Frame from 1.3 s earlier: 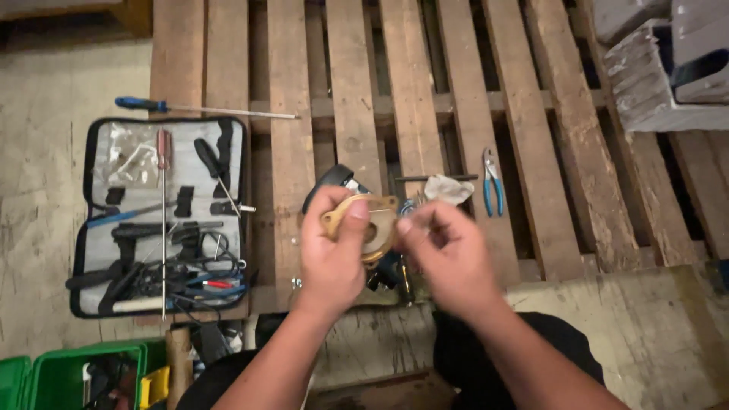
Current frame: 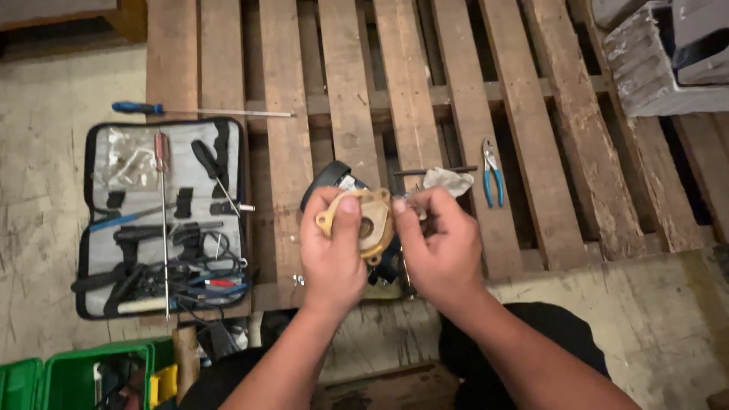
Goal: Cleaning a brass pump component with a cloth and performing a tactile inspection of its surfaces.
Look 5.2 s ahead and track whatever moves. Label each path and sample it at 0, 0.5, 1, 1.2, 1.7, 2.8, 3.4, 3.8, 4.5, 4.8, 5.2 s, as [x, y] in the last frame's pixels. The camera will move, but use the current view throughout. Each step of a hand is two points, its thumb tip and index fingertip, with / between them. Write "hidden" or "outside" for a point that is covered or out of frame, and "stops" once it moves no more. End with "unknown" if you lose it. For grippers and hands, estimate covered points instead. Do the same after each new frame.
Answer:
round brass pump cover: [362, 225] [356, 224] [344, 219] [341, 217] [358, 227] [378, 241] [369, 238] [368, 227] [367, 228] [373, 234] [385, 243]
left hand: [350, 198]/[359, 207] [338, 200]/[349, 207] [323, 197]/[336, 202] [321, 195]/[332, 198] [355, 200]/[353, 205] [380, 206]/[386, 218] [377, 208]/[375, 218] [374, 207]/[377, 203] [371, 205]/[374, 203] [378, 213]/[384, 216] [398, 227]/[400, 231]
right hand: [406, 208]/[406, 217] [392, 220]/[395, 230] [381, 233]/[379, 245] [372, 247]/[370, 259] [419, 203]/[416, 192] [408, 209]/[410, 204] [408, 218]/[407, 192] [412, 208]/[411, 199] [404, 222]/[404, 210] [407, 216]/[407, 203] [411, 213]/[408, 198]

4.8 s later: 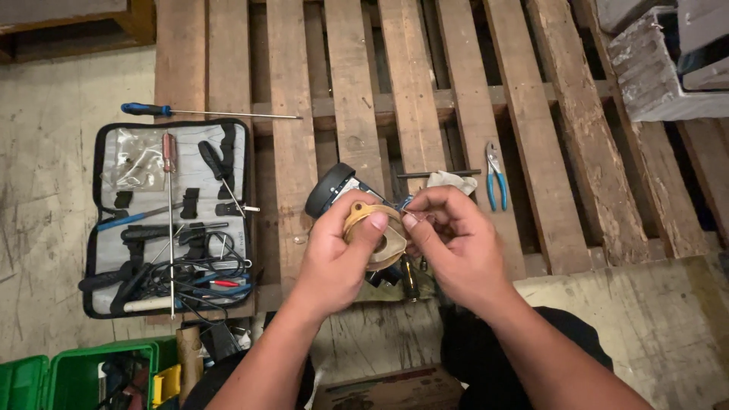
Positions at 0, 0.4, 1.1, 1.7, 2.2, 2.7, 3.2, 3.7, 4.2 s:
round brass pump cover: [377, 236] [389, 245] [393, 257] [390, 258] [380, 246] [363, 222] [375, 220] [388, 225] [384, 220]
left hand: [383, 216]/[388, 218] [402, 230]/[404, 234] [386, 228]/[396, 243] [379, 237]/[398, 248] [364, 214]/[388, 223] [338, 197]/[362, 196] [344, 206]/[362, 197] [384, 210]/[396, 210] [377, 204]/[388, 224]
right hand: [411, 219]/[411, 206] [415, 215]/[412, 201] [410, 223]/[406, 206] [412, 231]/[403, 216] [443, 194]/[442, 181] [447, 199]/[441, 201] [414, 206]/[405, 196] [423, 202]/[414, 192] [429, 203]/[426, 189]

